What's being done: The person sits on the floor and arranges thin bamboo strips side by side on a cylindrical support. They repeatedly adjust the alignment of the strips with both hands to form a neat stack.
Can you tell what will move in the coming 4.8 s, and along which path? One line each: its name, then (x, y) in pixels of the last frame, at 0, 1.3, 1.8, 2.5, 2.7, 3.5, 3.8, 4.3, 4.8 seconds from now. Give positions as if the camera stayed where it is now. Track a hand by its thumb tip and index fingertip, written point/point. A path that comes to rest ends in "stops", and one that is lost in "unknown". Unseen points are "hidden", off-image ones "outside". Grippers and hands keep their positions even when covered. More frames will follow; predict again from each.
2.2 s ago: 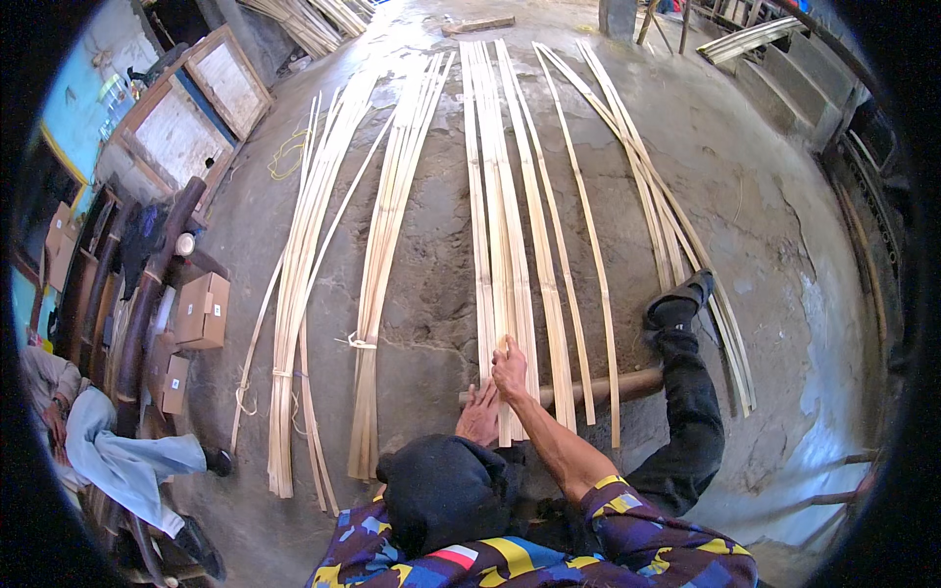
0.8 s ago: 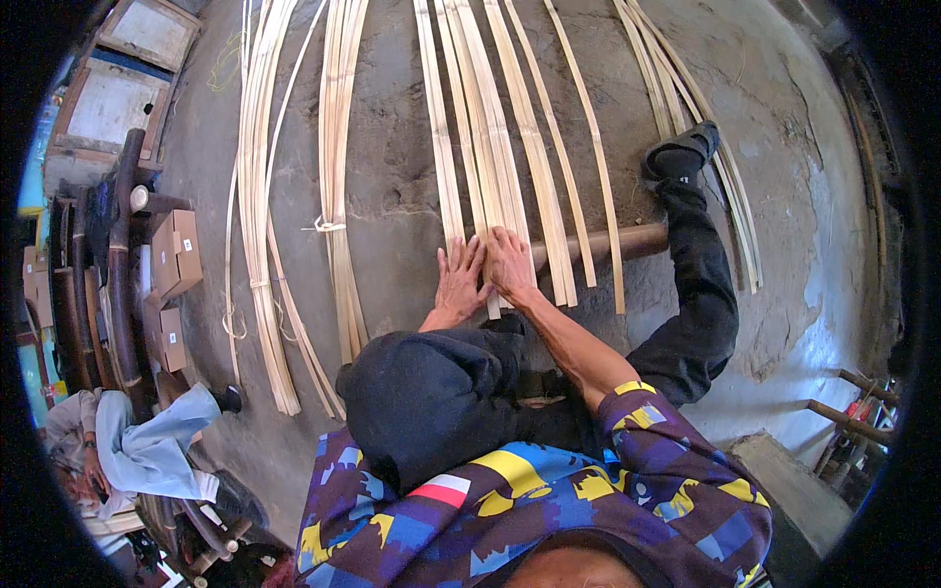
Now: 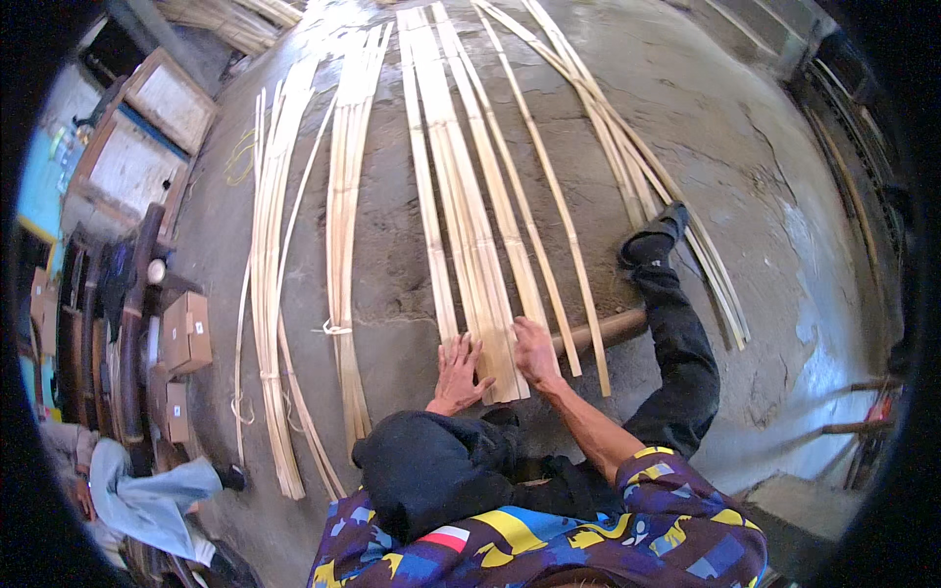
thin pale bamboo strip: (559, 198) (513, 186) (504, 189) stops
left hand: (493, 379)/(478, 341) (524, 404)/(527, 364) (522, 406)/(525, 365) (482, 408)/(473, 358) (484, 405)/(474, 357) (485, 402)/(474, 353) (484, 403)/(473, 353) (489, 347)/(471, 322) (489, 338)/(482, 323)
right hand: (520, 342)/(515, 328) (548, 255)/(548, 258) (516, 290)/(520, 274) (471, 329)/(471, 322) (465, 316)/(469, 304) (471, 344)/(480, 325) (473, 348)/(479, 330) (497, 373)/(496, 344) (498, 376)/(500, 345)

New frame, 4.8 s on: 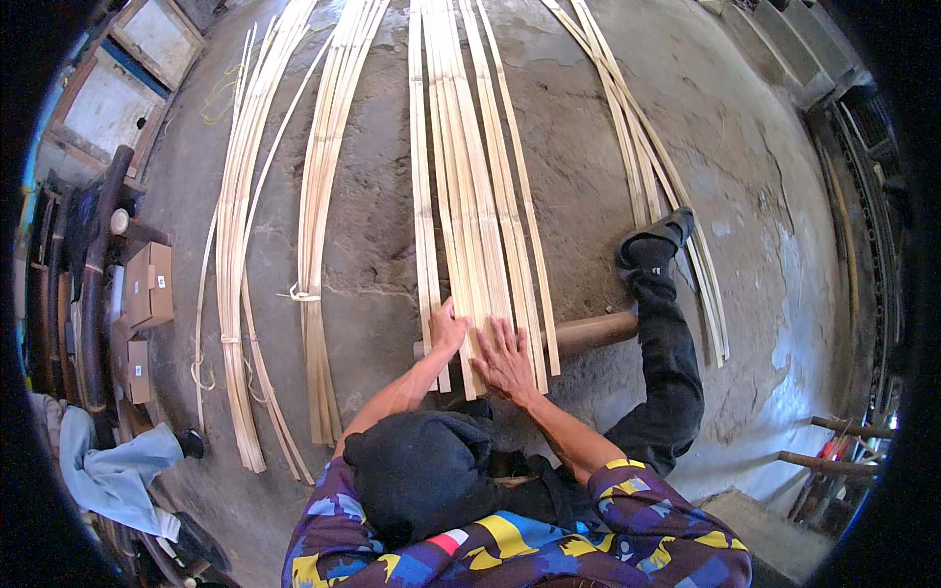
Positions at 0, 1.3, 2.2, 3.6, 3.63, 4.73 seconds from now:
flat row of pale bamboo strips: (466, 184) (475, 178) (465, 162) stops
thin pale bamboo strip: (525, 179) (541, 178) (513, 162) stops
left hand: (468, 319)/(462, 302) (452, 326)/(434, 305) (466, 346)/(457, 311) (451, 328)/(458, 322) (449, 326)/(457, 322) (458, 352)/(446, 315)
right hand: (474, 361)/(480, 328) (551, 315)/(560, 299) (509, 293)/(514, 278) (446, 300)/(446, 296) (449, 296)/(448, 291) (522, 275)/(522, 269)

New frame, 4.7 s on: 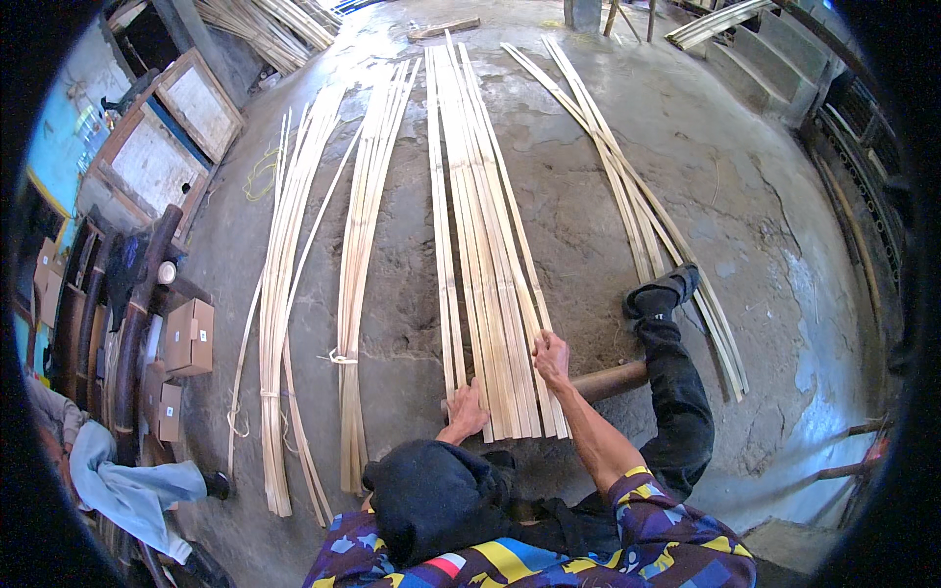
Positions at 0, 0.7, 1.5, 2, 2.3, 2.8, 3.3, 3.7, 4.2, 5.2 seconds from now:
thin pale bamboo strip: (520, 235) (541, 241) (528, 238) (532, 246) stops
left hand: (484, 412)/(472, 380) (488, 410)/(476, 379) (479, 404)/(460, 376) (459, 386)/(453, 374) (464, 386)/(460, 376) (522, 444)/(532, 404) (517, 442)/(530, 411) (512, 438)/(531, 409) (511, 440)/(526, 410) (519, 432)/(525, 403)
right hand: (538, 338)/(538, 333) (571, 354)/(571, 356) (561, 356)/(564, 352) (471, 402)/(475, 392) (485, 381)/(489, 378) (542, 371)/(548, 363) (534, 372)/(539, 369) (533, 388)/(542, 370) (531, 404)/(541, 380) (548, 397)/(556, 379)

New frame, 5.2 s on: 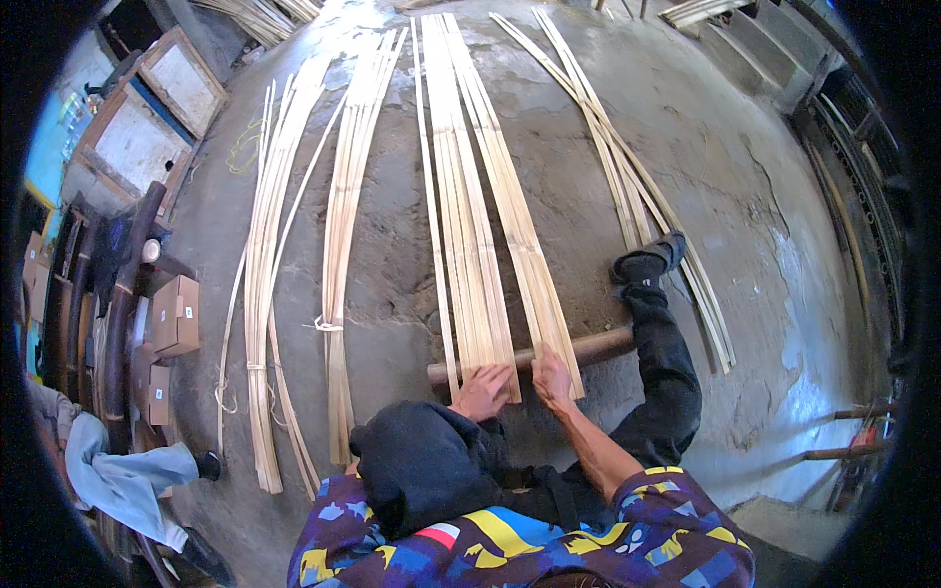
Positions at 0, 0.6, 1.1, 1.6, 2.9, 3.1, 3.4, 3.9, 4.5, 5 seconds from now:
thin pale bamboo strip: (528, 210) (518, 204) (519, 186) (530, 204) stops
thin pale bamboo strip: (432, 213) (432, 213) (432, 213) (432, 213) (488, 207) (519, 196) (512, 207) hidden hidden hidden
left hand: (506, 398)/(512, 368) (542, 345)/(532, 325) (547, 346)/(537, 325) (448, 345)/(432, 337) (512, 409)/(516, 364) (514, 408)/(514, 365) unknown
right hand: (535, 362)/(543, 344) (549, 386)/(551, 360) (552, 387)/(555, 362) (502, 381)/(505, 360) (525, 332)/(527, 336) (536, 289)/(533, 290) (534, 327)/(537, 334) (515, 344)/(519, 346) (512, 354)/(521, 349) (533, 354)/(537, 344)

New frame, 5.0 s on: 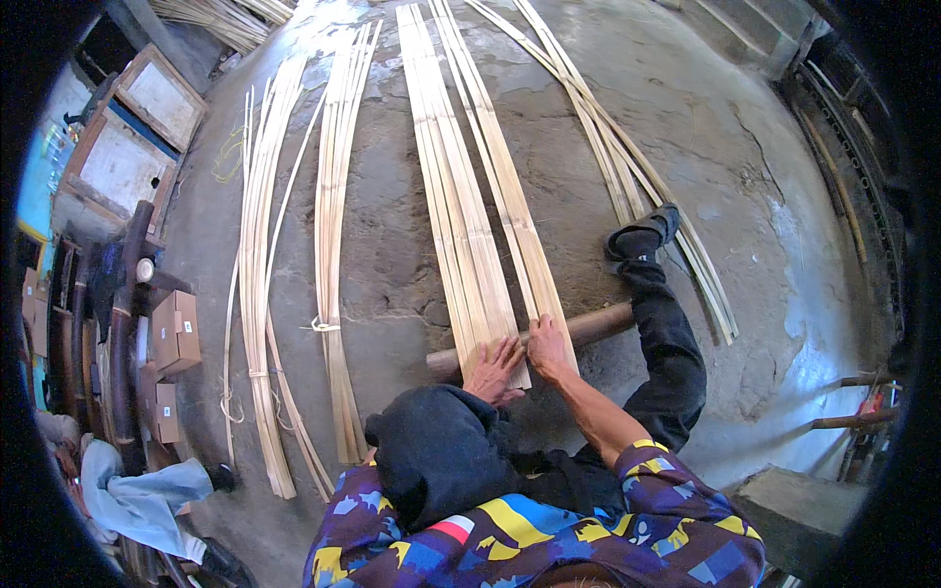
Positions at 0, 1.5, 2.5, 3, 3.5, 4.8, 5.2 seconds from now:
left hand: (521, 394)/(522, 351) (523, 389)/(516, 346) (522, 389)/(528, 350) (522, 389)/(526, 349) (526, 390)/(524, 353) (443, 329)/(432, 307) (453, 332)/(440, 310)
right hand: (533, 338)/(536, 327) (518, 340)/(528, 321) (532, 334)/(539, 310) (532, 333)/(540, 312) (516, 311)/(524, 295) (469, 358)/(473, 342) (553, 330)/(559, 315)

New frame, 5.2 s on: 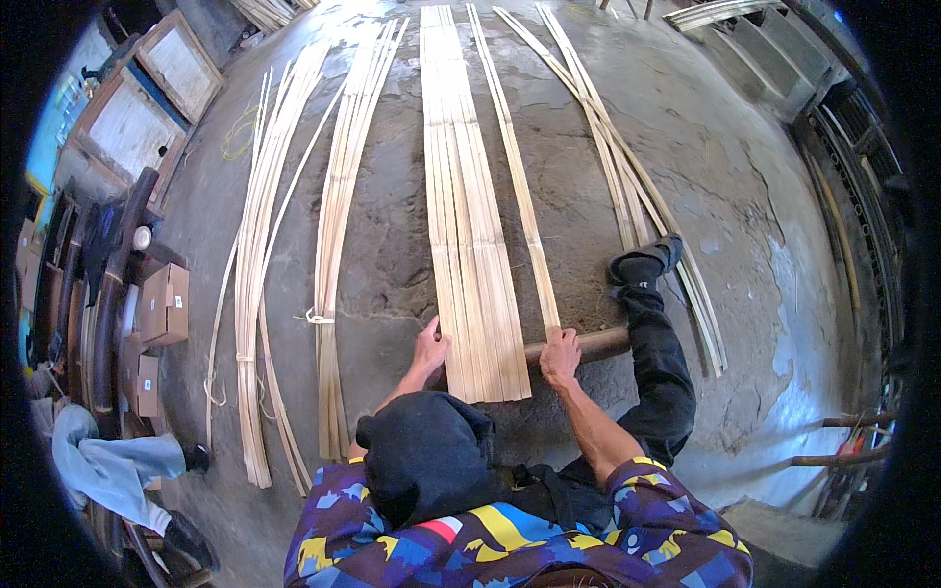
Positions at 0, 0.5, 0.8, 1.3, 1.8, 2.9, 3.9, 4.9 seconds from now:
thin pale bamboo strip: (529, 201) (530, 203) (529, 203) (529, 203) (529, 203) (527, 201) (436, 192) hidden
thin pale bamboo strip: (522, 201) (514, 202) (504, 204) (505, 205) (441, 182) (427, 204) hidden hidden
right hand: (547, 346)/(555, 332) (537, 336)/(541, 317) (530, 343)/(535, 320) (528, 326)/(535, 304) (452, 317)/(459, 300) (554, 330)/(564, 310) (444, 318)/(452, 304) (461, 364)/(464, 335)

